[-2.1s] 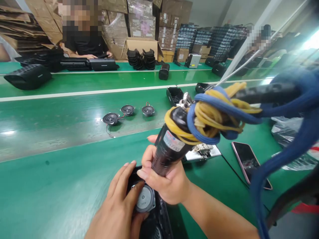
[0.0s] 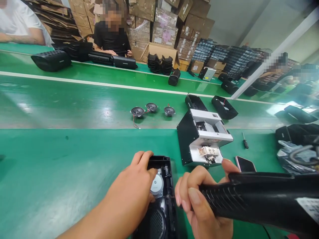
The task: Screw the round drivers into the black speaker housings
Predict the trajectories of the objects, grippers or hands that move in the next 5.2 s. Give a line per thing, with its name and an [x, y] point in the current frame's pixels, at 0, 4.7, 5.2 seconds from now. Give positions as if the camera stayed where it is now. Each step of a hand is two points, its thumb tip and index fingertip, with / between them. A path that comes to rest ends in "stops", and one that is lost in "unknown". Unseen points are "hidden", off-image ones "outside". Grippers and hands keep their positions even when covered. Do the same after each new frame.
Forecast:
black electric screwdriver: [259, 199] [304, 141] [271, 134]
right hand: [193, 187]/[225, 162] [248, 135]/[280, 121] [231, 139]/[250, 123]

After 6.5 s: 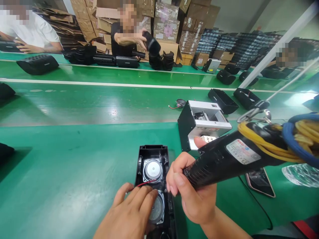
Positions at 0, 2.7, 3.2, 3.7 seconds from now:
black electric screwdriver: [227, 158] outside [282, 119] [268, 118]
round silver speaker driver: [155, 207] hidden hidden [167, 194]
left hand: [134, 220]/[158, 195] [199, 151]/[201, 155] [198, 149]/[199, 154] unknown
right hand: [175, 175]/[197, 145] [248, 120]/[299, 100] [232, 120]/[242, 116] [225, 128]/[242, 119]

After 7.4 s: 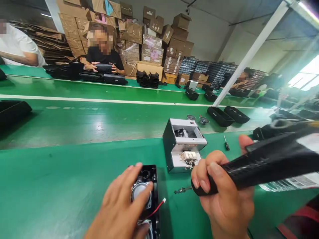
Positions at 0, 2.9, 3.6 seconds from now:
black electric screwdriver: [257, 166] [233, 150] [209, 177]
left hand: [136, 212]/[149, 187] [129, 202]/[134, 188] [128, 210]/[138, 191]
right hand: [211, 160]/[238, 138] [197, 154]/[214, 138] [166, 181]/[189, 156]

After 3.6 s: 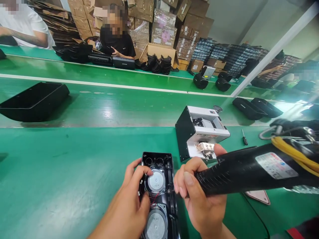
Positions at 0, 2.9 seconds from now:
black electric screwdriver: [247, 171] [265, 129]
left hand: [142, 192]/[151, 175] [142, 180]/[145, 167]
right hand: [188, 169]/[217, 146] [222, 137]/[245, 121]

